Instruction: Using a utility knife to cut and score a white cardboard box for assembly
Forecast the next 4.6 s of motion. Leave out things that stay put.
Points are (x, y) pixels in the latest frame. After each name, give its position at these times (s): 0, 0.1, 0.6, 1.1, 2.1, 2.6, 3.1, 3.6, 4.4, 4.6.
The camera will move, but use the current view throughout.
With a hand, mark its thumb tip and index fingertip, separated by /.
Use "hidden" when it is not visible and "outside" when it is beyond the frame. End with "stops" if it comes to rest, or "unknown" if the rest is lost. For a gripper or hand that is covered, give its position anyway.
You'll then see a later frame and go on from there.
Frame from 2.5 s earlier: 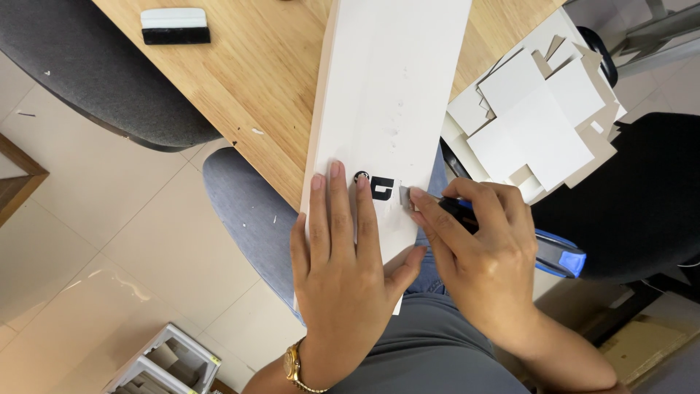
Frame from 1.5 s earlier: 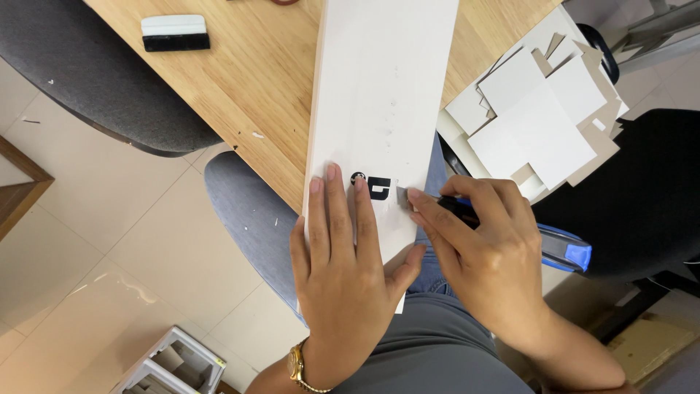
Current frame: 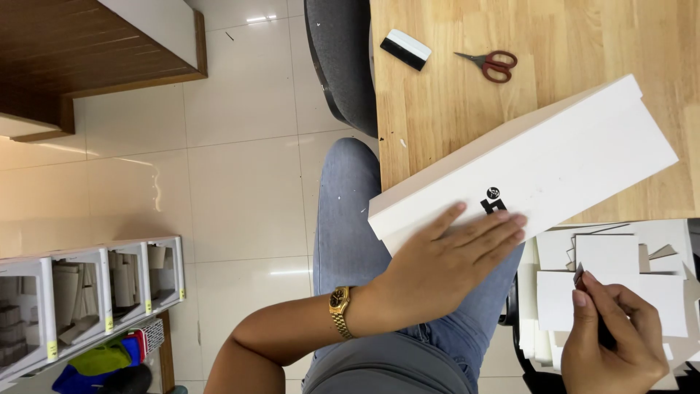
white cardboard box with black logo: (525, 170) (522, 170) (516, 172) (517, 173) (508, 179) stops
left hand: (482, 258)/(523, 231) (470, 245)/(504, 208) (476, 264)/(509, 235) (479, 264)/(511, 246) (473, 268)/(478, 201) (476, 287)/(490, 212) (473, 227)/(469, 223) (464, 209)/(462, 219) (457, 204)/(453, 210) (458, 213)/(454, 216)
right hand: (580, 285)/(594, 277) (578, 287)/(594, 278) (576, 287)/(594, 277) (578, 286)/(592, 275) (568, 292)/(576, 277) (569, 293)/(577, 278) (570, 296)/(581, 281) (571, 288)/(583, 275) (568, 287)/(581, 273) (567, 287)/(576, 272)

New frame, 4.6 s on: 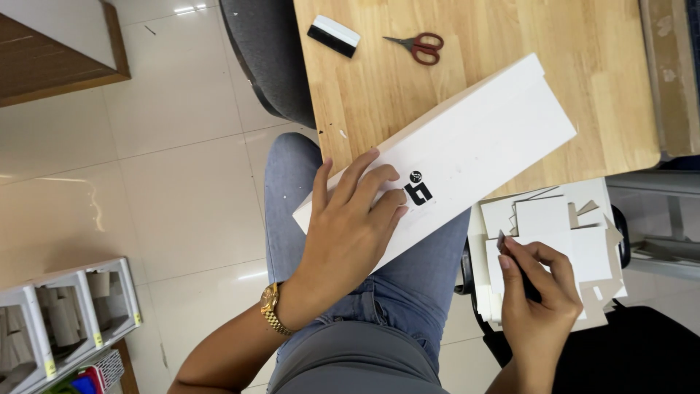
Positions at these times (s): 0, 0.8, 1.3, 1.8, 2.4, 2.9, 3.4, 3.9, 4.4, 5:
white cardboard box with black logo: (439, 163) (425, 176) (430, 172) (436, 181) stops
blue and black utility knife: (529, 285) (532, 294) (533, 301) (529, 306) (568, 312) (574, 335) (566, 330) (562, 322) (552, 316) (574, 317)
left hand: (398, 201)/(394, 205) (399, 203)/(397, 208) (395, 196)/(394, 196) (312, 176)/(314, 177) (321, 194)/(307, 209) (500, 317)/(498, 293) (460, 290)/(460, 301) (458, 281)/(448, 293) (461, 279)/(448, 287) (398, 242)/(403, 255)
right hand: (506, 256)/(512, 242) (501, 263)/(504, 246) (505, 270)/(513, 252) (501, 273)/(506, 255) (517, 283)/(528, 279) (496, 306)/(498, 309) (492, 305)/(481, 303) (486, 297)/(479, 297) (474, 290)/(476, 293) (495, 286)/(511, 285)

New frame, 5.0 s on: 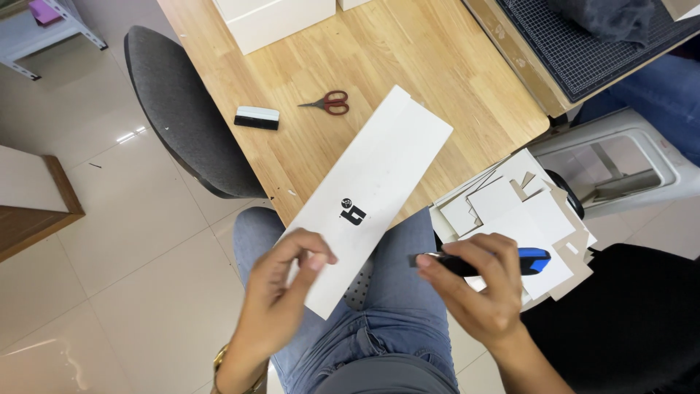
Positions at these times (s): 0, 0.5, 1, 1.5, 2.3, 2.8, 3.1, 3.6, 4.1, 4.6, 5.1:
white cardboard box with black logo: (360, 197) (360, 197) (360, 197) (360, 197) (360, 197) (378, 216) stops
blue and black utility knife: (479, 260) (514, 250) (542, 244) (525, 265) (516, 270) (461, 252) (450, 257) (448, 256) (447, 259) (453, 262) (455, 267)
left hand: (320, 253)/(331, 263) (168, 254)/(195, 290) (310, 312)/(305, 286) (283, 299)/(272, 276) (318, 232)/(289, 181) (379, 261)/(340, 199) (381, 261)/(355, 207) stops
right hand: (420, 262)/(423, 254) (476, 241)/(482, 235) (513, 228)/(523, 223) (502, 242)/(510, 232) (493, 249)/(499, 240) (428, 256)/(419, 246) (407, 263)/(397, 251) (404, 263)/(393, 256) (405, 262)/(397, 249) (403, 264)/(395, 252) (404, 269)/(396, 254)

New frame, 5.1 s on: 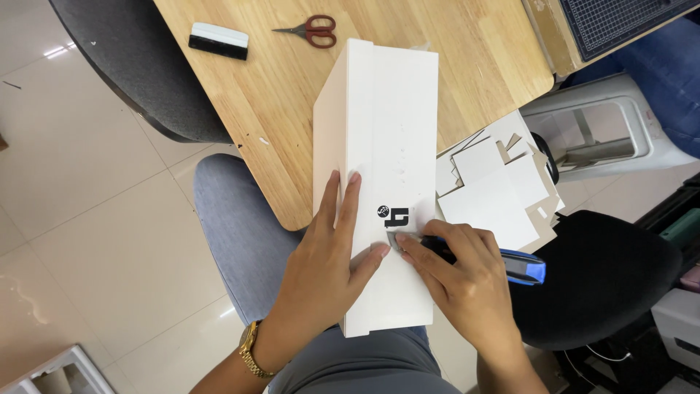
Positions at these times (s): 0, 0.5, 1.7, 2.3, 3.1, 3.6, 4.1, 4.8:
white cardboard box with black logo: (378, 186) (378, 184) (381, 183) (379, 189) (366, 214) stops
left hand: (387, 246)/(357, 175) (388, 245)/(355, 176) (388, 244)/(361, 177) (401, 240)/(392, 241) (338, 220)/(335, 225) (261, 217)/(266, 218) (271, 216)/(275, 217) (281, 223)/(273, 228)
right hand: (407, 253)/(400, 235) (408, 247)/(400, 231) (415, 247)/(409, 229) (415, 257)/(409, 244) (421, 252)/(418, 242) stops

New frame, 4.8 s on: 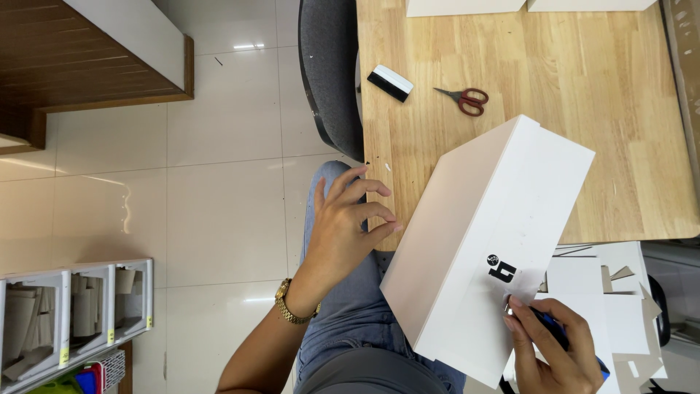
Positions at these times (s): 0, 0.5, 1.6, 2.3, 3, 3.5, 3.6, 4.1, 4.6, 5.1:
white cardboard box with black logo: (489, 247) (489, 247) (489, 247) (489, 247) (489, 247) (489, 247) (489, 247) (489, 247) (499, 216) (498, 214)
blue and black utility knife: (559, 336) (557, 335) (555, 333) (561, 332) (563, 342) (566, 340) (563, 336) (566, 323) (576, 318) (574, 314)
left hand: (400, 225)/(393, 227) (385, 213)/(395, 213) (398, 217)/(396, 222) unknown
right hand: (513, 307)/(517, 299) (511, 304)/(516, 297) (510, 308)/(514, 298) (517, 308)/(523, 299) (523, 325)/(530, 313) (524, 321)/(532, 311) (522, 320)/(530, 306) (520, 301)/(522, 286) (515, 292)/(514, 279) (513, 290)/(512, 276)

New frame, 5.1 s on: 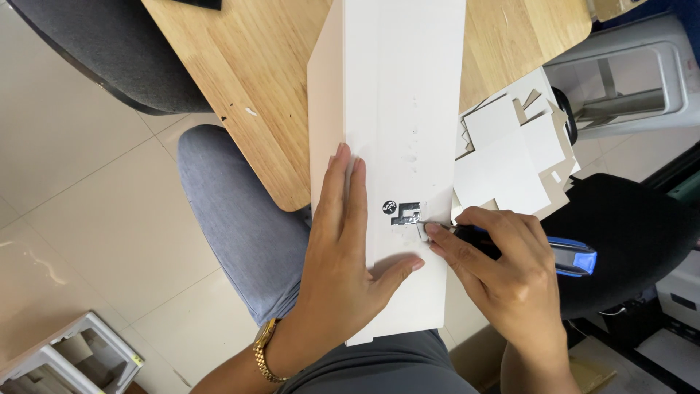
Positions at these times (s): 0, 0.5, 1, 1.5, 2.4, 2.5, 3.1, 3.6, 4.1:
blue and black utility knife: (509, 245) (506, 243) (506, 247) (505, 250) (501, 251) (500, 250) (507, 240) (508, 229) (507, 230)

